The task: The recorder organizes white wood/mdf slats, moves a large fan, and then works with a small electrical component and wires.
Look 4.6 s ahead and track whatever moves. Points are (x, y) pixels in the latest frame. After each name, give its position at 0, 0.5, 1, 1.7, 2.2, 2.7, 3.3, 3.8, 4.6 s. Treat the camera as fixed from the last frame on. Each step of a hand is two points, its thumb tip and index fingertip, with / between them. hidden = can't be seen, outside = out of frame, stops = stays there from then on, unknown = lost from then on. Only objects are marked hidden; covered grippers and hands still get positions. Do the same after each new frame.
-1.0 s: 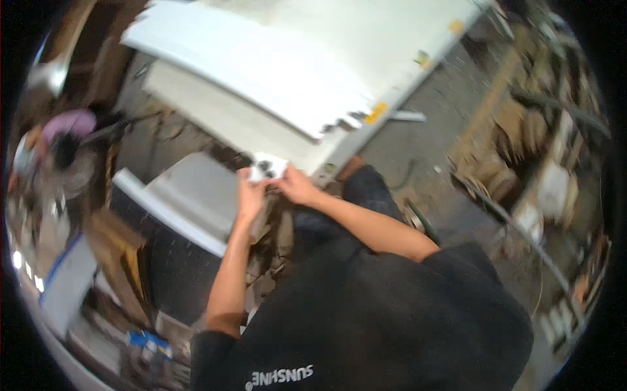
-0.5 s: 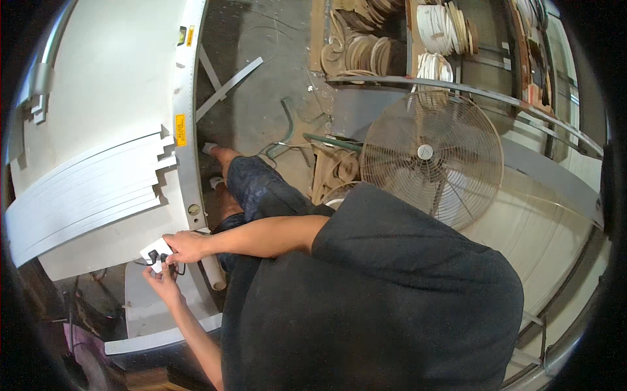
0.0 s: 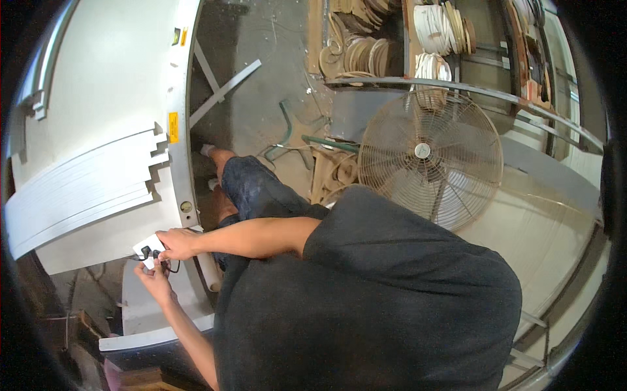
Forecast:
white power socket box with black plugs and cords: (150, 251) (144, 249) (150, 261) (164, 254) (177, 253) (179, 245) (175, 222) (179, 221) (174, 229)
left hand: (155, 258)/(146, 259) (149, 256)/(140, 256) (151, 272)/(149, 266) (166, 269)/(163, 261) (184, 262)/(182, 256) (187, 246)/(185, 242) (182, 222)/(181, 220) (183, 225)/(183, 224) (179, 234)/(180, 234)
right hand: (161, 258)/(164, 242) (153, 255)/(154, 240) (161, 267)/(158, 251) (190, 252)/(183, 237) (203, 241)/(196, 233) (236, 193)/(231, 188) (222, 204)/(218, 198) (219, 220)/(212, 217) (219, 224)/(212, 220)

